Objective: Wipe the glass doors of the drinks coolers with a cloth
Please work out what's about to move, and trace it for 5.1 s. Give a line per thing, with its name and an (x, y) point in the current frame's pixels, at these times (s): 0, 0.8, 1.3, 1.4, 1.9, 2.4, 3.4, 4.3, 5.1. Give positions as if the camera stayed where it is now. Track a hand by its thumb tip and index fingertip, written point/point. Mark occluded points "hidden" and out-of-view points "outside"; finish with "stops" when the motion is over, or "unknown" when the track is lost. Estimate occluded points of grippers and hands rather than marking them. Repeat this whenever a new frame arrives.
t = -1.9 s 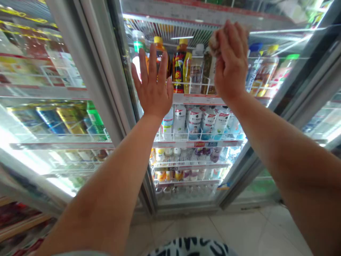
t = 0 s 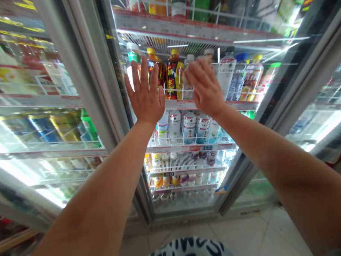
beige cleaning cloth: (193, 73) (195, 93) (218, 72) (222, 71) (187, 96) (202, 98) (241, 110) (250, 119) (247, 113)
left hand: (164, 89)/(158, 64) (164, 89)/(156, 65) (167, 88)/(157, 64) (167, 88)/(157, 64) (164, 88)/(155, 66) (165, 91)/(159, 63) (220, 98)/(215, 79) (217, 102)/(203, 81) (216, 103)/(206, 81)
right hand: (195, 85)/(184, 67) (197, 107)/(185, 97) (216, 91)/(209, 73) (218, 90)/(216, 68) (191, 108)/(178, 97) (202, 111)/(191, 100) (242, 118)/(234, 111) (251, 126)/(243, 122) (250, 117)/(241, 109)

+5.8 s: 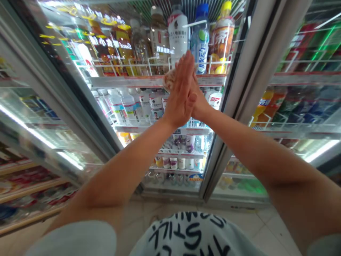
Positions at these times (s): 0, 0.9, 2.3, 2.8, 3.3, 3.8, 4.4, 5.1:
beige cleaning cloth: (172, 79) (176, 77) (142, 24) (152, 25) (153, 35) (171, 68) (165, 53) (169, 81)
left hand: (190, 94)/(189, 52) (183, 89)/(190, 69) (161, 53)/(146, 23) (162, 52)/(163, 20) (168, 69)/(168, 42) (181, 92)/(182, 67) (173, 82)/(177, 63) (179, 100)/(178, 80)
right hand: (177, 89)/(181, 52) (192, 72)/(199, 41) (187, 76)/(197, 43) (188, 76)/(196, 43) (187, 76)/(197, 44) (188, 75)/(197, 43) (191, 75)/(198, 46) (201, 79)/(197, 57)

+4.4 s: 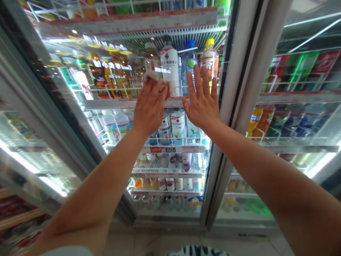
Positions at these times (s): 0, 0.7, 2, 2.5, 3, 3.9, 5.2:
beige cleaning cloth: (157, 80) (162, 104) (170, 121) (167, 123) (158, 116) (125, 115) (150, 117)
left hand: (165, 105)/(169, 88) (172, 121)/(170, 103) (177, 133)/(177, 117) (171, 135)/(173, 122) (165, 131)/(166, 116) (145, 129)/(136, 113) (112, 136)/(93, 123)
right hand: (183, 99)/(187, 74) (192, 101)/(188, 82) (198, 136)/(193, 123) (198, 138)/(193, 124) (199, 138)/(193, 125) (195, 140)/(190, 127) (149, 136)/(142, 124)

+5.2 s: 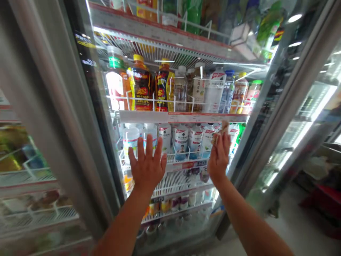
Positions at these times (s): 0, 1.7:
beige cleaning cloth: (222, 132) (231, 107)
right hand: (213, 149)/(220, 138) (216, 132)/(219, 116)

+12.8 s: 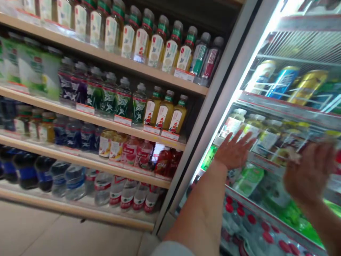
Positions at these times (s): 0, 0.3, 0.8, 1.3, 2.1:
beige cleaning cloth: (301, 154) (288, 154) (311, 148) (309, 166) outside
right hand: (274, 165)/(296, 148) (282, 160)/(292, 142) (292, 161)/(308, 145) (296, 177)/(312, 162) outside

